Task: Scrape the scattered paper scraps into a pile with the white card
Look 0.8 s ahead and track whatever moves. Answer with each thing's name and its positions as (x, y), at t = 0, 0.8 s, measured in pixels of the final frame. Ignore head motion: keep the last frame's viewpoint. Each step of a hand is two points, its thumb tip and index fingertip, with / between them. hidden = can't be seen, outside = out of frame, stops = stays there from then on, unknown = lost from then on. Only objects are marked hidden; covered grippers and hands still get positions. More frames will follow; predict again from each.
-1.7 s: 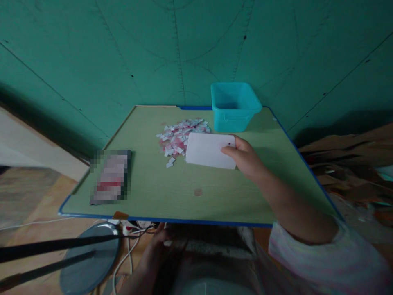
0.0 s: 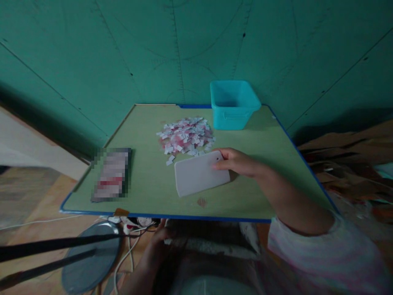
left hand: (173, 233)/(171, 226) (173, 236)/(175, 218)
right hand: (213, 169)/(209, 162) (215, 180)/(211, 173)

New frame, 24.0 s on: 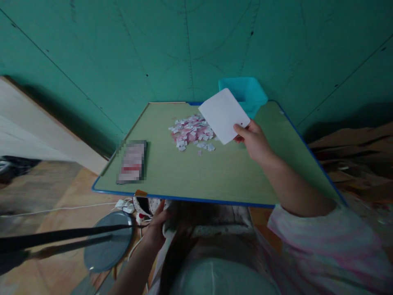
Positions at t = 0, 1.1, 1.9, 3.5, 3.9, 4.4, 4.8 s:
white plastic card: (224, 116) (222, 124) (221, 128) (209, 141) (208, 143) (198, 127) (206, 130)
fabric-lined wicker basket: (209, 223) (202, 217) (201, 232) (200, 226) (199, 228) (194, 230) (194, 228)
left hand: (172, 212)/(172, 198) (169, 207)/(170, 198) (162, 240)/(163, 220) (168, 222)/(167, 208) (166, 228)/(164, 212) (161, 233)/(160, 218) (161, 231)/(159, 218)
right hand: (234, 126)/(234, 122) (232, 130)/(232, 128) (234, 128)/(233, 126) (222, 140)/(221, 134) (222, 140)/(221, 135) (210, 127)/(210, 121) (218, 129)/(218, 124)

